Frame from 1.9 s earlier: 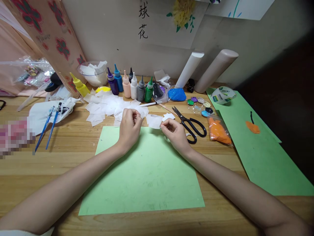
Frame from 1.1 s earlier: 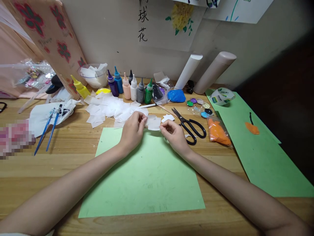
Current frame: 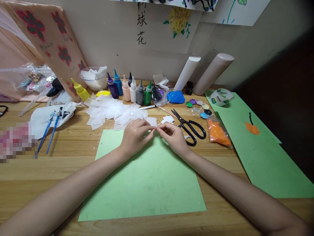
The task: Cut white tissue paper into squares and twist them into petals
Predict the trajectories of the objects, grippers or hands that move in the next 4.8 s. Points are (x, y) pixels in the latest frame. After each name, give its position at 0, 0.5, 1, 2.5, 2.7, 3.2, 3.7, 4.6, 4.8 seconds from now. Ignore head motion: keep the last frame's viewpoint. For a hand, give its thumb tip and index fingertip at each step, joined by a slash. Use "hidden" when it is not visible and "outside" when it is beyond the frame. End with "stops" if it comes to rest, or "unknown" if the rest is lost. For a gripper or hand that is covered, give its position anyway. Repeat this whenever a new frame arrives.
white tissue square stack: (156, 128) (156, 128) (155, 130) (156, 130) (155, 132) (153, 124) (160, 119) (172, 110) (172, 110)
white tissue square stack: (168, 119) (168, 119) (168, 119) (168, 119) (168, 119) (168, 119) (167, 119) (156, 130) (154, 131)
left hand: (154, 130)/(155, 129) (155, 131)/(155, 130) (153, 130)/(154, 131) (153, 132)/(154, 133) (151, 132)/(151, 133) (134, 116)/(135, 115) (147, 129)/(153, 129) (154, 127)/(150, 133) (152, 124)/(148, 132)
right hand: (158, 129)/(156, 132) (158, 129)/(157, 134) (156, 132)/(154, 133) (156, 132)/(156, 135) (156, 133)/(158, 136) (157, 127)/(158, 129) (162, 130)/(160, 123) (157, 129)/(155, 131) (156, 131)/(156, 135)

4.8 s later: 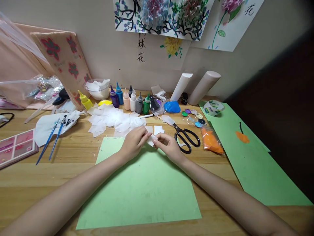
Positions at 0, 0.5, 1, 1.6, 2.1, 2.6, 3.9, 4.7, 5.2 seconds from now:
white tissue square stack: (152, 140) (153, 133) (159, 136) (152, 140) (151, 140) (154, 140) (151, 139) stops
left hand: (150, 133)/(146, 140) (151, 137)/(150, 142) (152, 138)/(152, 138) (147, 135)/(149, 135) (146, 138)/(147, 138) (154, 141)/(147, 144) (153, 139)/(150, 139) (150, 138)/(148, 140) (150, 138)/(150, 137)

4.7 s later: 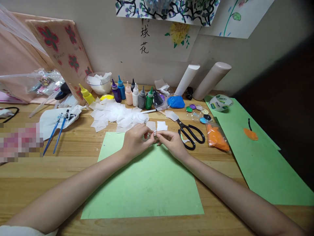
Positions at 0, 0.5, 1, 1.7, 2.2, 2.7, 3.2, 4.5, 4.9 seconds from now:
left hand: (153, 134)/(151, 135) (153, 133)/(152, 133) (150, 129)/(150, 131) (154, 134)/(153, 133) (153, 134)/(151, 136) (154, 134)/(152, 136) (146, 126)/(145, 129) (141, 120)/(141, 122) (133, 121)/(132, 113)
right hand: (156, 135)/(152, 135) (156, 135)/(154, 137) (157, 134)/(156, 136) (157, 134)/(153, 136) (156, 135)/(153, 137) (156, 135)/(154, 137) (157, 134)/(155, 137) (157, 134)/(155, 136) (153, 142)/(151, 136)

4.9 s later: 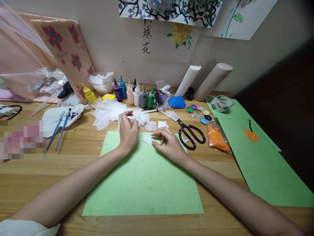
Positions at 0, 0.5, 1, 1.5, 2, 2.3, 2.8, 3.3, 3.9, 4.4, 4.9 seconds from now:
layered white tissue square: (148, 140) (152, 135) (156, 131) (156, 131) (156, 132) (158, 134) (152, 132) (156, 132) stops
left hand: (134, 120)/(133, 113) (141, 122)/(144, 123) (151, 128)/(150, 133) (152, 129)/(150, 134) (154, 135)/(153, 137) (155, 134)/(153, 137) (148, 126)/(146, 131) (156, 135)/(156, 131) (155, 135)/(153, 136) (154, 134)/(153, 136) (156, 136)/(157, 133)
right hand: (154, 142)/(152, 135) (158, 137)/(157, 138) (160, 133)/(160, 135) (159, 133)/(159, 134) (157, 134)/(159, 139) (159, 133)/(160, 141) (156, 136)/(156, 136) (159, 133)/(156, 137) (159, 133)/(158, 141) (157, 137)/(154, 138) (158, 135)/(157, 137)

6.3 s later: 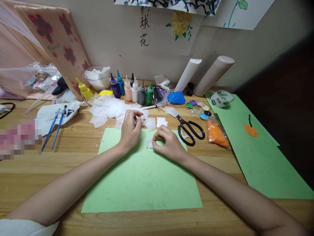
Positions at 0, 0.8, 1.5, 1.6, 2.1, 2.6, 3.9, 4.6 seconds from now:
white tissue square stack: (161, 122) (161, 122) (161, 122) (161, 122) (162, 123) (157, 124) (154, 127) (155, 128)
thin white tissue square: (150, 144) (157, 131) (156, 129) (156, 126) hidden hidden hidden hidden
thin white tissue square: hidden hidden hidden (149, 123) (141, 114) (142, 113) hidden hidden
left hand: (138, 117)/(141, 115) (156, 136)/(151, 139) (152, 126)/(152, 136) (147, 121)/(147, 131) (137, 120)/(137, 112) (153, 127)/(153, 126) (156, 129)/(153, 128) (157, 130)/(155, 129)
right hand: (155, 142)/(154, 143) (159, 130)/(160, 131) (160, 127)/(160, 130) (161, 126)/(160, 128) (165, 126)/(164, 122) (163, 125)/(161, 124) (160, 127)/(156, 129) (159, 128)/(157, 131)

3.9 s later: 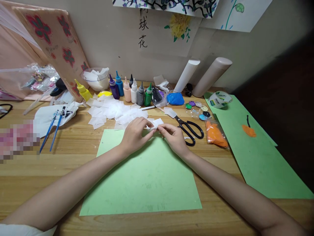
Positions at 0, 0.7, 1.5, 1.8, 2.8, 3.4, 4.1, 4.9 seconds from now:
left hand: (155, 130)/(152, 129) (156, 131)/(154, 130) (144, 123)/(143, 129) (155, 130)/(154, 127) (154, 130)/(154, 129) (153, 130)/(153, 131) (150, 126)/(151, 127) (154, 128)/(154, 129)
right hand: (159, 128)/(155, 130) (158, 129)/(156, 132) (162, 127)/(161, 130) (158, 130)/(157, 133) stops

